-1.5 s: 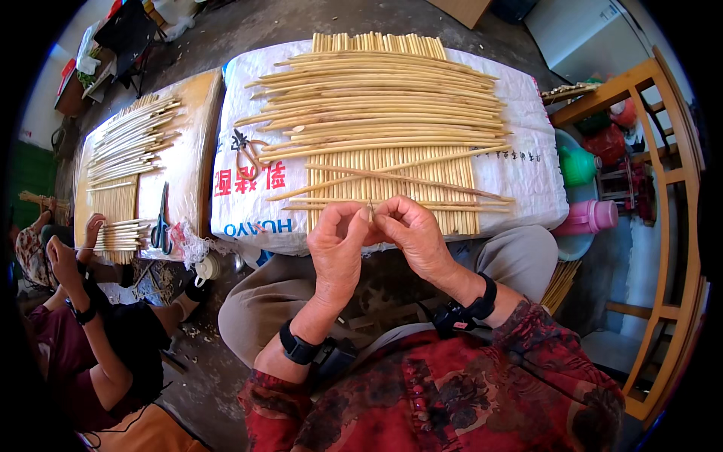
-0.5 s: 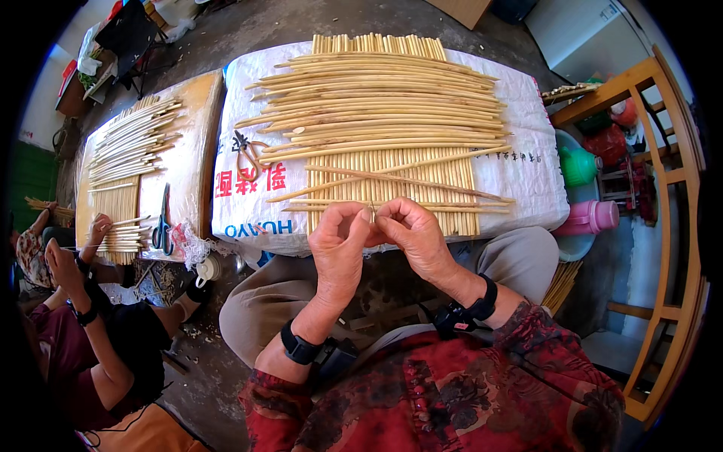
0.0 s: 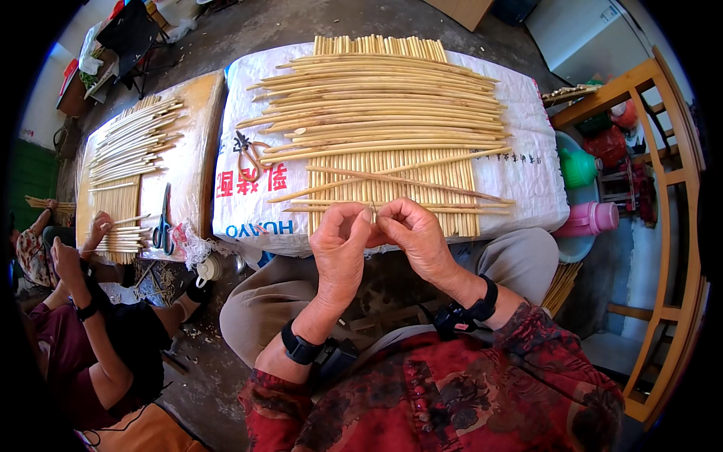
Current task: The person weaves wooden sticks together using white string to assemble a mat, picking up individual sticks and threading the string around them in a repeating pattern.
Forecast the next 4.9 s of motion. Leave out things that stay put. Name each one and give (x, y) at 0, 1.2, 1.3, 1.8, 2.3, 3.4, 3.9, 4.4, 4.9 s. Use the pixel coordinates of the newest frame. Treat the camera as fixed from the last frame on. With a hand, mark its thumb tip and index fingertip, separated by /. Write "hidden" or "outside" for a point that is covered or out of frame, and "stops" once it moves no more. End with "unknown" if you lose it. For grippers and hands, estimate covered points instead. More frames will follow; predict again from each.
white string: (373, 217) (375, 217) (378, 232) (376, 232) (376, 231) (399, 240) (415, 224) (436, 204) (486, 177)
metal needle: (374, 210) (376, 210) (380, 211) (376, 210) (376, 210) hidden (421, 205) (502, 184) (568, 168)
left hand: (367, 215)/(363, 213) (369, 214)/(368, 212) (368, 216)/(365, 214) (368, 213)/(368, 213) (370, 214)/(368, 214) (392, 219)/(391, 224) (421, 215)/(419, 215) (439, 182)/(441, 189) (415, 167)/(417, 179)
right hand: (383, 219)/(379, 220) (385, 221)/(381, 219) (388, 218)/(383, 216) (386, 220)/(381, 218) (385, 222)/(381, 220) (400, 210)/(393, 210) (430, 192)/(422, 196) (444, 208)/(445, 204) (570, 180)/(572, 174)

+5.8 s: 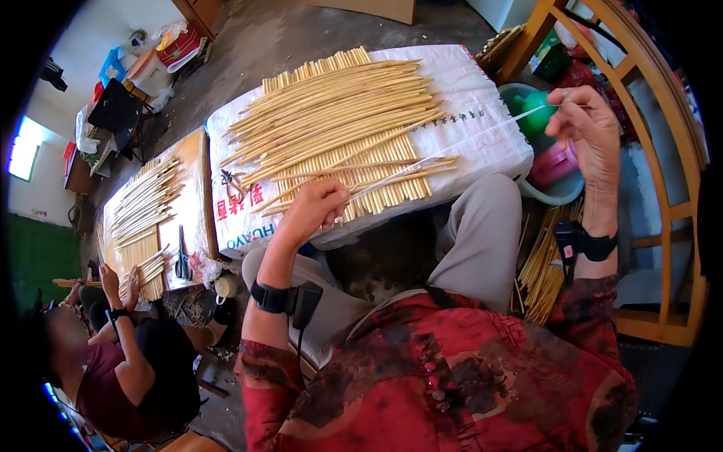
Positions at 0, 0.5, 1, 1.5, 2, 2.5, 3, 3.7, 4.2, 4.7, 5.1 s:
brownish wooden stick: (366, 166) (366, 166) (366, 166) (366, 166) (366, 166) (369, 164) (348, 130) (344, 139) (337, 140) (320, 155) (326, 153)
pale yellow wooden stick: (348, 159) (348, 159) (348, 159) (348, 159) (348, 159) (348, 159) (347, 124) (345, 135) (348, 138) (326, 151) (331, 149)
white string: (441, 153) (364, 260) (356, 260) (433, 144) (492, 190) (440, 205) (439, 174) (437, 178) hidden hidden hidden
metal needle: (556, 105) (437, 213) (428, 202) (571, 90) (520, 132) (469, 171) hidden hidden hidden hidden hidden
left hand: (345, 194)/(343, 204) (313, 277)/(311, 279) (308, 277)/(307, 283) (314, 190)/(320, 200) (390, 194)/(389, 194) (334, 170)/(335, 166) (318, 158)/(321, 151) (328, 154)/(330, 136) (325, 150)/(325, 130) (299, 153)/(309, 147) (303, 154)/(309, 147)
right hand: (563, 105)/(560, 107) (425, 226)/(427, 222) (413, 210)/(415, 210) (595, 88)/(583, 81) (621, 109)/(605, 105) (461, 180)/(451, 180) (436, 136)/(436, 139) (432, 158)/(434, 149) (383, 142)/(373, 125) (359, 158)/(351, 135) (359, 143)/(355, 125)

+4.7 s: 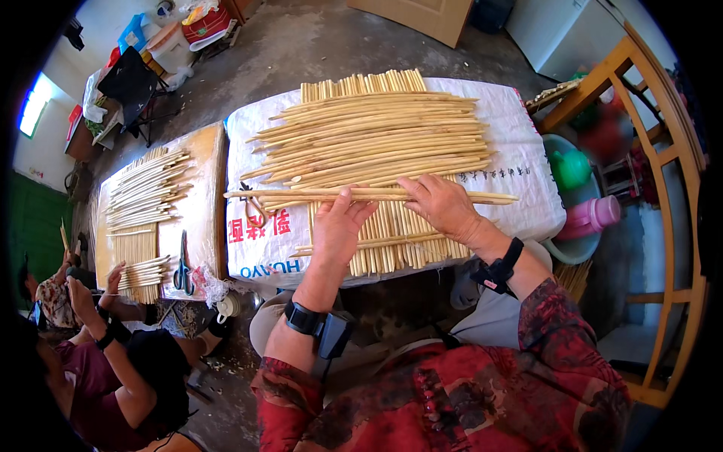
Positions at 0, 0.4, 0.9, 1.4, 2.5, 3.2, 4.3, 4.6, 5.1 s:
brownish wooden stick: (367, 197) (375, 197) (398, 190) (384, 194) (382, 202) (389, 205) (393, 218) (388, 222) (376, 219)
pale yellow wooden stick: (373, 192) (380, 192) (406, 184) (390, 186) (388, 197) (397, 198) (402, 196) (396, 201) (386, 200)
left hand: (343, 190)/(354, 184) (347, 193)/(354, 184) (355, 191)/(360, 184) (338, 191)/(346, 185) (369, 199)/(372, 194) (377, 198)/(380, 193) (374, 211)/(380, 209) (371, 216)/(375, 213) (360, 213)/(364, 210)
right hand: (409, 207)/(406, 181) (416, 195)/(416, 174) (465, 169)/(451, 171) (468, 174)/(457, 174) (459, 184)/(446, 184) (415, 208)/(413, 188) (414, 198)/(413, 194) (407, 204)/(408, 200) (409, 201)/(404, 190)

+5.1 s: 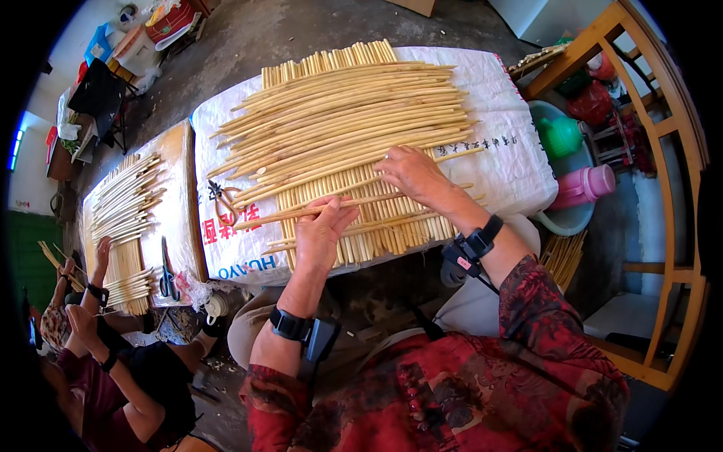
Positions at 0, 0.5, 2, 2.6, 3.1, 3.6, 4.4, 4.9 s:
brownish wooden stick: (352, 203) (358, 204) (384, 174) (360, 183) (366, 184) (377, 183) (373, 190) (370, 193)
pale yellow wooden stick: (361, 182) (361, 171) (391, 164) (352, 178) (362, 178) (375, 177) (364, 185) (358, 190)
left hand: (332, 200)/(337, 196) (337, 200)/(342, 196) (327, 185)/(328, 173) (347, 181)/(355, 170) (343, 184)/(348, 176) (336, 186)/(338, 178) (343, 189)/(348, 180) (353, 194)/(356, 182)
right hand: (387, 181)/(380, 169) (388, 175)/(385, 170) (433, 151)/(420, 154) (436, 162)/(425, 161) (431, 165)/(421, 162) (424, 165)/(410, 167) (393, 196)/(386, 174) (391, 199)/(385, 181)

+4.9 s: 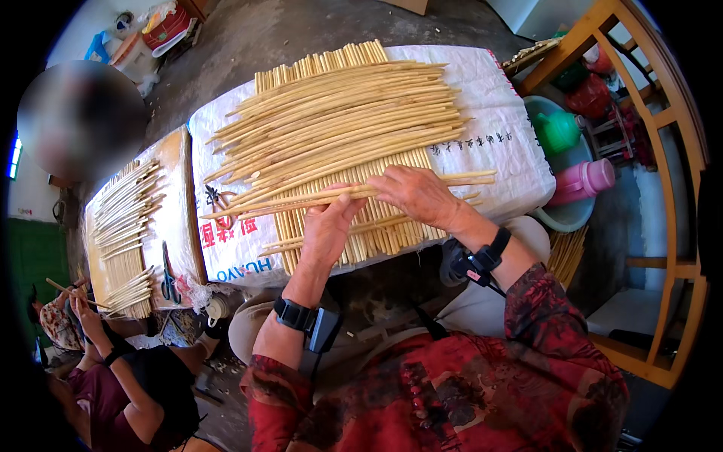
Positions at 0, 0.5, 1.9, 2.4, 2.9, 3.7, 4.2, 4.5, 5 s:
brownish wooden stick: (361, 194) (368, 209) (365, 217) (356, 214) (354, 213) (368, 210) stops
pale yellow wooden stick: (350, 191) (356, 207) (355, 211) (347, 211) (351, 209) (364, 205) (362, 212) stops
left hand: (345, 195)/(348, 183) (367, 231)/(366, 227) (367, 238)/(370, 229) (344, 214)/(346, 208) (357, 207)/(353, 205) (362, 207)/(357, 211) (364, 212)/(358, 216) (364, 212)/(361, 213) (367, 211)/(365, 211)
right hand: (383, 199)/(376, 182) (383, 212)/(377, 199) (363, 218)/(364, 210) (367, 218)/(360, 207) (374, 211)/(365, 199) (375, 214)/(373, 201) (375, 220)/(375, 206) stops

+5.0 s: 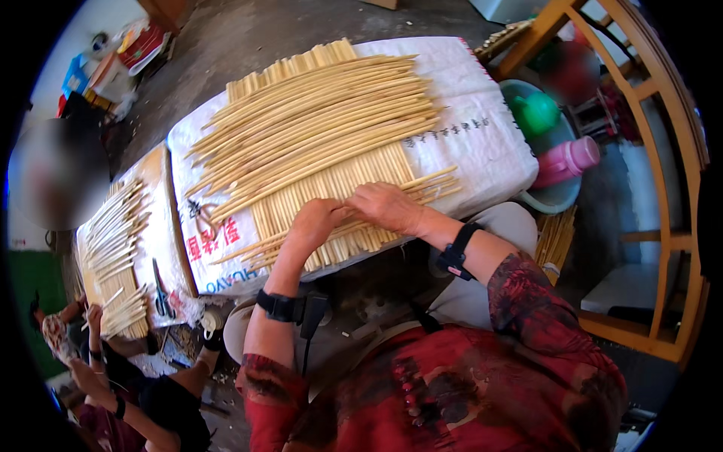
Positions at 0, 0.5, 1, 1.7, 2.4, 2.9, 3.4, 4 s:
brownish wooden stick: (342, 212) (340, 211) (335, 196) (327, 200) (320, 212) (324, 209) (347, 198) (375, 201)
pale yellow wooden stick: (336, 210) (336, 206) (333, 191) (324, 195) (327, 184) (321, 178) (328, 175) (328, 175)
left hand: (346, 211)/(344, 210) (344, 207)/(340, 206) (340, 202)/(348, 207) (334, 195)/(340, 192) (333, 206)/(339, 203) (330, 206)/(336, 204) (353, 207)/(362, 209) (367, 204)/(364, 214)
right hand: (357, 218)/(357, 205) (357, 214)/(356, 203) (357, 199)/(353, 184) (353, 191)/(352, 184) (354, 178)/(356, 173) (363, 174)/(361, 164) (374, 196)/(376, 189) (386, 200)/(386, 192)

